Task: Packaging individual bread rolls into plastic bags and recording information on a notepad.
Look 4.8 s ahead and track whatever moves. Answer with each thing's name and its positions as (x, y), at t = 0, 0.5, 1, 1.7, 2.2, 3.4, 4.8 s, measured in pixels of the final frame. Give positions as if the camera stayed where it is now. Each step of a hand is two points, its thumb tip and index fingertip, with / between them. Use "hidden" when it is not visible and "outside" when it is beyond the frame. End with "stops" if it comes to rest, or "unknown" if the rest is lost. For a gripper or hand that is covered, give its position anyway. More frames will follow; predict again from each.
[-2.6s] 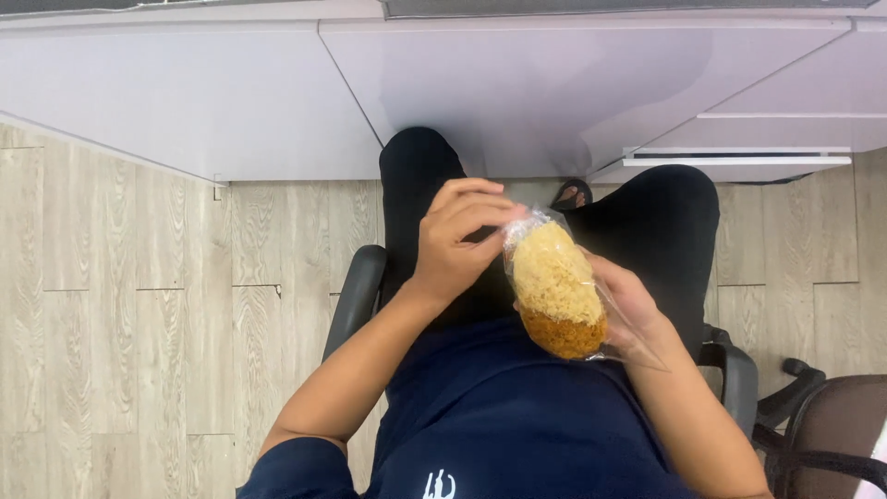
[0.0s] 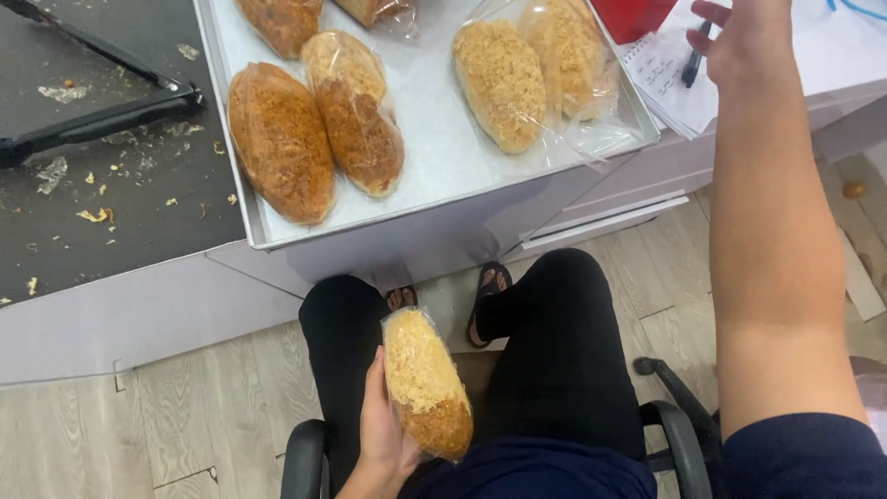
two-tone bread roll in clear plastic bag: (425, 384) (425, 383) (409, 385) (430, 409) (407, 457) (414, 481) (465, 386)
small piece of clear tape: hidden hidden hidden (595, 310) (495, 384) (468, 455) hidden
left hand: (378, 354)/(425, 338) (379, 352)/(429, 340) (378, 356)/(414, 327) (385, 382)/(437, 351) (395, 427)/(421, 413) (414, 476)/(423, 449) (409, 364)/(434, 342)

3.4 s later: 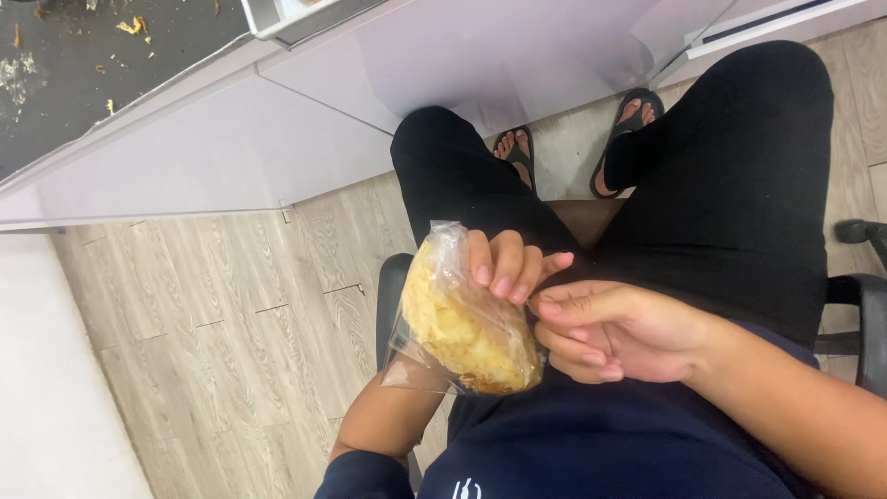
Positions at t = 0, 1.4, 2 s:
two-tone bread roll in clear plastic bag: (464, 316) (547, 227) outside
left hand: (462, 312)/(477, 287) (474, 196)/(513, 173) (452, 220)/(501, 189)
right hand: (538, 299)/(578, 335) (595, 198)/(545, 195) outside

